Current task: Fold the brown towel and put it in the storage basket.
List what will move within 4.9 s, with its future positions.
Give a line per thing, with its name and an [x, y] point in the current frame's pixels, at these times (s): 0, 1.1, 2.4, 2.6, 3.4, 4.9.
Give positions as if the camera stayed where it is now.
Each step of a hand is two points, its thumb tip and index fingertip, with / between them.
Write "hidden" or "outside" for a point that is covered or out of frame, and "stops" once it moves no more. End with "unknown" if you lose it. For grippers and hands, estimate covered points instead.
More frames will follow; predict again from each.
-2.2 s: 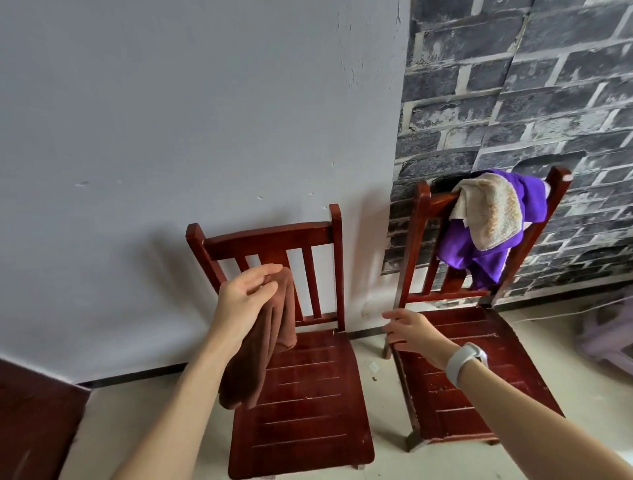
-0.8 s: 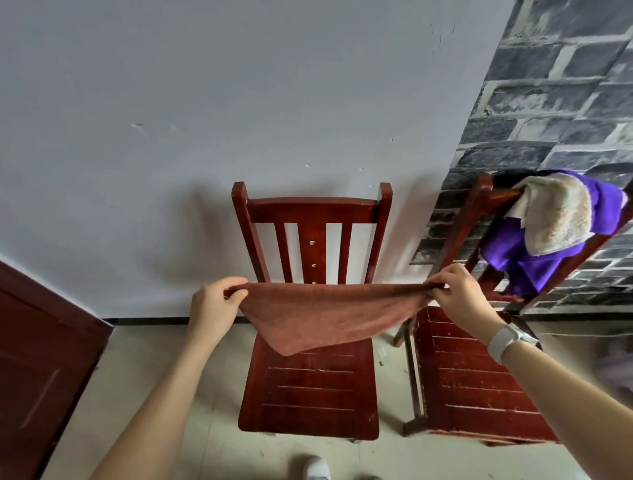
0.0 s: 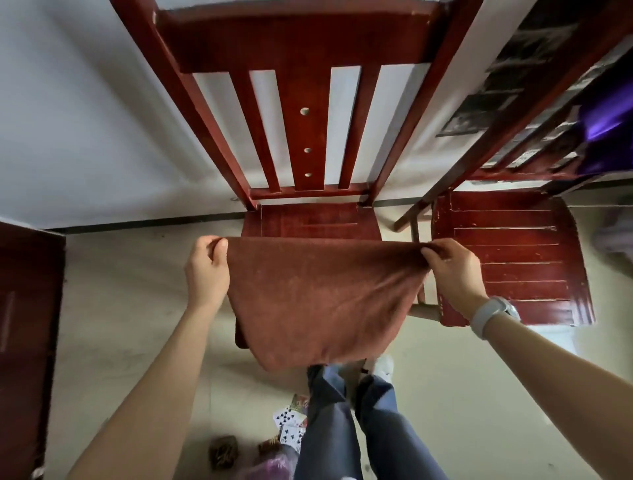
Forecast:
brown towel: [321, 299] [315, 267] [316, 265] [317, 266] [324, 262] [385, 326]
left hand: [220, 241]/[218, 239] [258, 315]/[255, 312] [256, 330]/[259, 330] [260, 328]/[260, 325] [228, 276]/[221, 278] [240, 326]/[242, 318]
right hand: [424, 248]/[423, 245] [374, 332]/[382, 333] [374, 331]/[373, 333] [374, 329]/[372, 330] [429, 272]/[418, 263] [525, 290]/[512, 282]

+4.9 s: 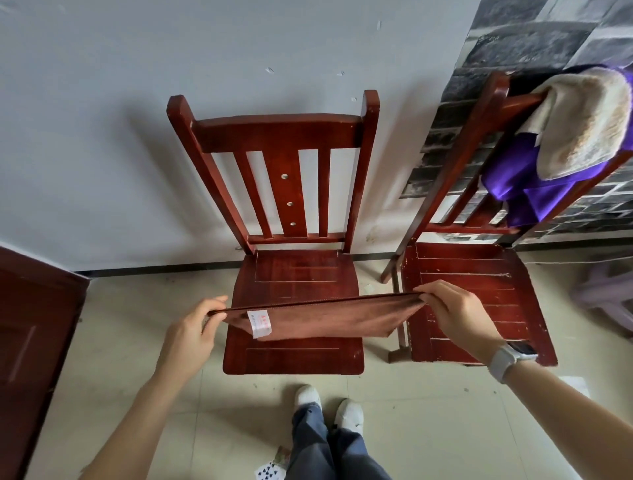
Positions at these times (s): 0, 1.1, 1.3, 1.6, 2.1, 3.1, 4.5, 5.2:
brown towel: [324, 318] [290, 306] [290, 299] [291, 296] [294, 314] [294, 323] [298, 326] [290, 323]
left hand: [220, 315]/[222, 309] [231, 262]/[234, 259] [236, 250]/[238, 247] [237, 252]/[238, 249] [231, 337]/[234, 333] [258, 348]/[256, 342] [280, 342]/[272, 324] [272, 336]/[271, 325]
right hand: [426, 293]/[416, 288] [351, 253]/[349, 251] [352, 243]/[351, 244] [354, 250]/[354, 248] [359, 336]/[355, 331] [344, 350]/[342, 338] [355, 325]/[362, 325] [322, 310]/[326, 301]

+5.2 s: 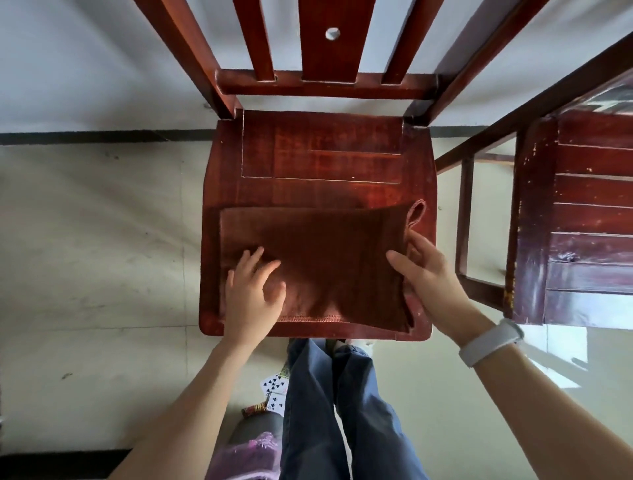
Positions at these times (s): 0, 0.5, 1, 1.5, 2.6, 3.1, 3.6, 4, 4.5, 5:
brown towel: [316, 264] [274, 265] [267, 270] [264, 272] [269, 266] [273, 264] [290, 266] [490, 330] outside hidden
left hand: [281, 281]/[279, 261] [241, 284]/[241, 281] [251, 296]/[254, 298] [219, 296]/[223, 294] [261, 276]/[239, 236] [231, 250]/[220, 247] [248, 246]/[241, 241] [444, 276]/[421, 247] outside unknown
right hand: [386, 252]/[388, 230] [289, 227]/[285, 208] [294, 212]/[288, 200] [245, 219]/[246, 203] [279, 246]/[270, 214] [308, 261]/[324, 255] [328, 265]/[332, 258] [556, 346]/[556, 309] outside unknown

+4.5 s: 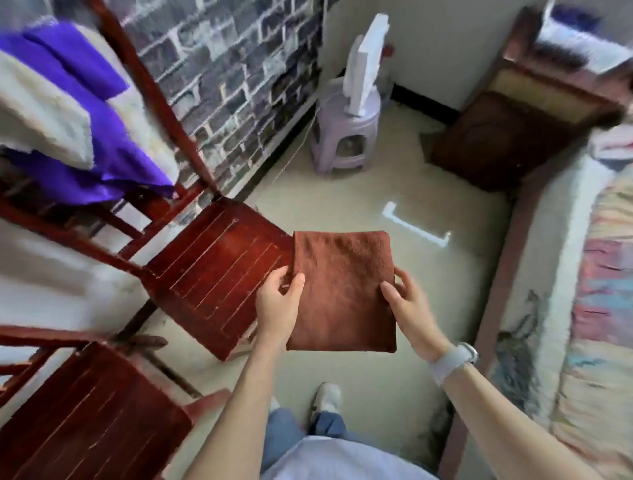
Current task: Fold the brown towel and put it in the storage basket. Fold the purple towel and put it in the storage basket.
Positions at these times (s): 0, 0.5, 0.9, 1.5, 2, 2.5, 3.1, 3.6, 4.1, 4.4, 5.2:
brown towel: [342, 291] [493, 123] [573, 32] outside [577, 15] [566, 26] [574, 21] [574, 21] hidden hidden hidden
left hand: [299, 274]/[294, 266] [460, 99]/[454, 99] [547, 12]/[540, 14] outside outside [564, 21]/[563, 10] outside outside [417, 77]/[399, 78] [327, 130]/[297, 130] outside
right hand: [381, 283]/[378, 265] [533, 127]/[535, 117] [612, 36]/[615, 34] outside [594, 20]/[594, 21] [571, 33]/[576, 22] outside outside [439, 47]/[426, 64] [355, 99]/[341, 119] [28, 72]/outside

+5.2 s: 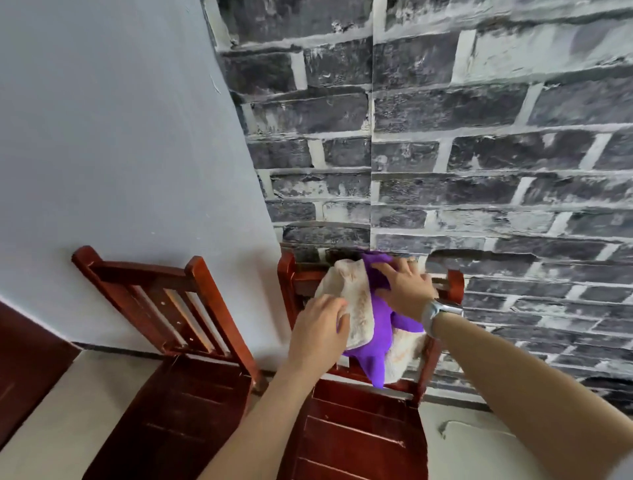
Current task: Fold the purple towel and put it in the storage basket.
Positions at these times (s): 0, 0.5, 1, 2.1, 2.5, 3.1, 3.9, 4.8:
purple towel: [380, 322] [430, 296] [473, 294] [586, 422] [481, 403] [508, 418] [421, 380] [419, 387]
left hand: [346, 311]/[346, 299] [356, 278]/[357, 271] [379, 300]/[385, 282] [576, 335]/[585, 347] [589, 307]/[597, 324] [562, 318]/[531, 335] [445, 276]/[451, 289] [363, 324]/[377, 317]
right hand: [376, 289]/[374, 263] [443, 230]/[438, 223] [590, 250]/[586, 243] outside [533, 403]/[533, 366] [617, 319]/[605, 311] [488, 414]/[477, 407] [582, 418]/[567, 393]

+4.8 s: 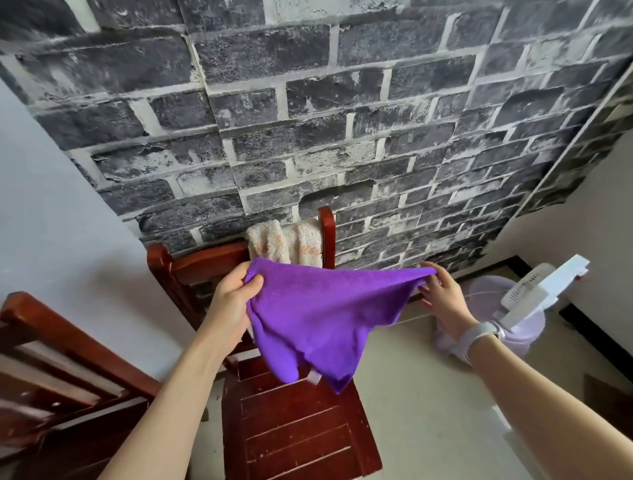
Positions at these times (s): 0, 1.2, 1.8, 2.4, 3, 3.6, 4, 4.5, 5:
purple towel: [326, 312] [305, 417] outside [296, 427] [294, 413] [290, 407] stops
left hand: [264, 277]/[274, 264] [204, 456]/[208, 427] outside [208, 400]/[209, 399] outside [230, 458]/[230, 453] outside outside outside
right hand: [427, 276]/[416, 265] [400, 382]/[390, 370] [407, 468]/[405, 461] [342, 349]/[339, 350] [365, 433]/[367, 431] [360, 406]/[359, 405] [370, 442]/[373, 452] [367, 441]/[366, 447] [371, 443]/[370, 455]

